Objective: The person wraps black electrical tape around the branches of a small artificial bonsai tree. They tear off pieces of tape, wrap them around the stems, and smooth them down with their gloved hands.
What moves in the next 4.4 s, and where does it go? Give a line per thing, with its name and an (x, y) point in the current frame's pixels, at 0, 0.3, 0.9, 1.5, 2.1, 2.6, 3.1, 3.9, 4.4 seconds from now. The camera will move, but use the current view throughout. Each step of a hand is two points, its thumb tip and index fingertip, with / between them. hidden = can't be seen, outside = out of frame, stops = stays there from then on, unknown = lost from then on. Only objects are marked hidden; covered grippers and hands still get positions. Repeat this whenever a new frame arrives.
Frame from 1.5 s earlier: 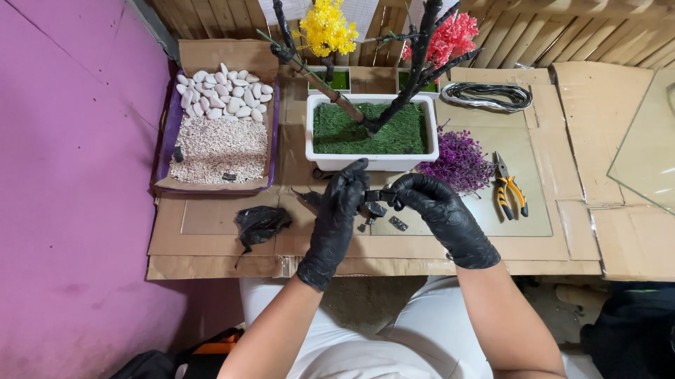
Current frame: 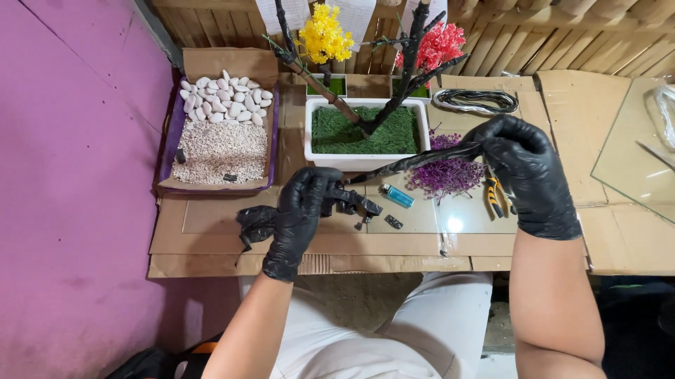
black tape strip: (413, 161) (420, 165) (403, 189) (391, 188) (392, 163) (399, 178) (459, 162) (501, 156) (426, 180)
left hand: (325, 177)/(337, 172) (387, 193)/(387, 171) (422, 203)/(409, 167) (403, 191)/(400, 189) (285, 152)/(290, 148) (255, 158)/(252, 144) (418, 207)/(419, 172) (435, 195)/(442, 187) (420, 182)/(427, 172)
right hand: (487, 143)/(484, 136) (473, 138)/(460, 130) (422, 176)/(424, 170) (395, 186)/(396, 168) (513, 159)/(516, 157) (563, 173)/(563, 175) (543, 112)/(546, 104) (649, 91)/(646, 91) (449, 192)/(467, 137)

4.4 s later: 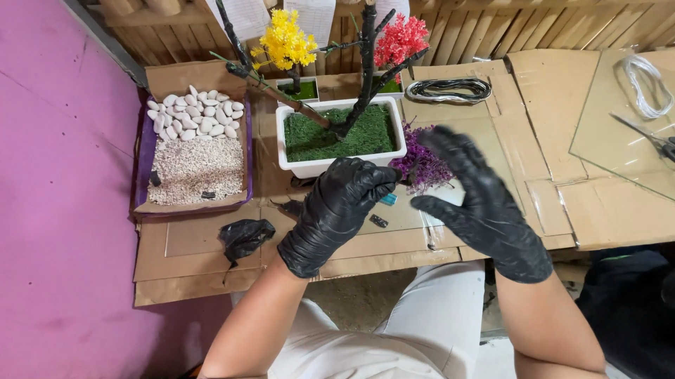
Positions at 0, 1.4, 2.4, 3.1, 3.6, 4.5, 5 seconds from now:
black tape strip: (394, 181) (384, 186) (396, 156) (406, 170) (402, 155) (343, 214) (307, 178)
left hand: (389, 184)/(395, 173) (376, 174)/(378, 176) (367, 147)/(372, 140) (374, 213)/(382, 201) (340, 194)/(347, 184) (331, 190)/(338, 184) (269, 167)/(285, 165)
right hand: (417, 192)/(428, 135) (385, 187)/(388, 184) (424, 163)/(427, 158) (478, 79)/(470, 75) (485, 104)/(492, 102) (357, 189)/(341, 189) (331, 190)/(331, 179)

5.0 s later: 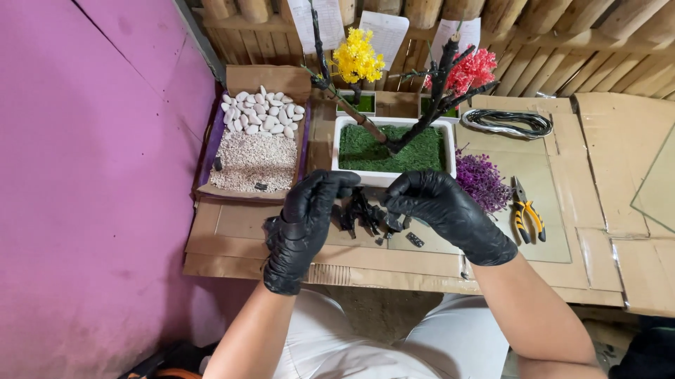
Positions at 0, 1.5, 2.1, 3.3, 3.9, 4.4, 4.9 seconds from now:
black tape strip: (367, 192) (327, 102) (323, 90) (324, 84) (328, 92) (324, 102) (312, 99)
left hand: (339, 178)/(352, 177) (313, 98)/(312, 84) (306, 95)/(308, 95) (318, 83)/(319, 84) (320, 85)/(314, 77) (316, 84)/(315, 78) (317, 86)/(313, 83)
right hand: (385, 206)/(386, 195) (336, 103)/(336, 91) (335, 77)/(334, 72) (325, 67)/(325, 66) (317, 75)/(318, 76) (321, 85)/(318, 75) (300, 117)/(309, 96)

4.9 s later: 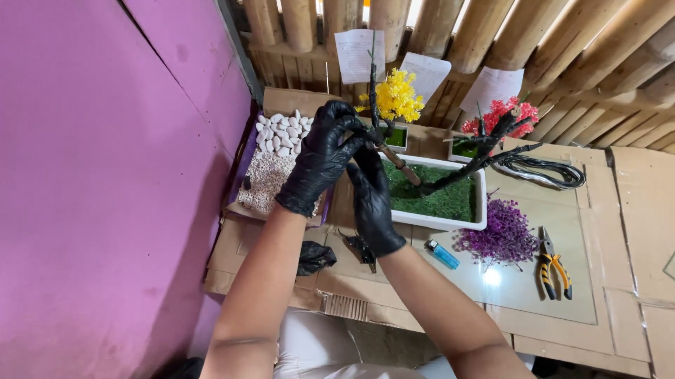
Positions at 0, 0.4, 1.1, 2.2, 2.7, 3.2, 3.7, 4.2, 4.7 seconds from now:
black tape strip: (360, 145) (344, 171) (341, 187) (390, 157) (392, 127) (395, 134) (393, 133) (380, 129) (378, 133)
left hand: (366, 133)/(363, 130) (365, 135)/(364, 133) (367, 142)/(370, 139) (382, 147)/(380, 140) (384, 134)/(371, 129) (384, 137)/(373, 135) stops
right hand: (347, 162)/(357, 141) (345, 156)/(349, 154) (341, 168)/(341, 166) (411, 156)/(400, 148) (421, 121)/(410, 114) (413, 114)/(400, 91) (391, 121)/(389, 122) (384, 111)/(382, 111) (382, 126)/(381, 126)

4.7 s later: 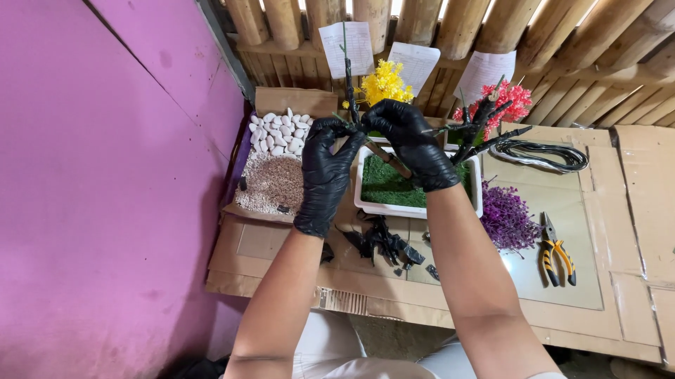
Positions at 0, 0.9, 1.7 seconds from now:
black tape strip: (361, 126) (352, 131) (343, 150)
left hand: (366, 131)/(356, 130) (362, 140)/(359, 131) (336, 162)/(339, 159)
right hand: (364, 119)/(364, 119) (355, 133)/(348, 130) (348, 169)/(349, 155)

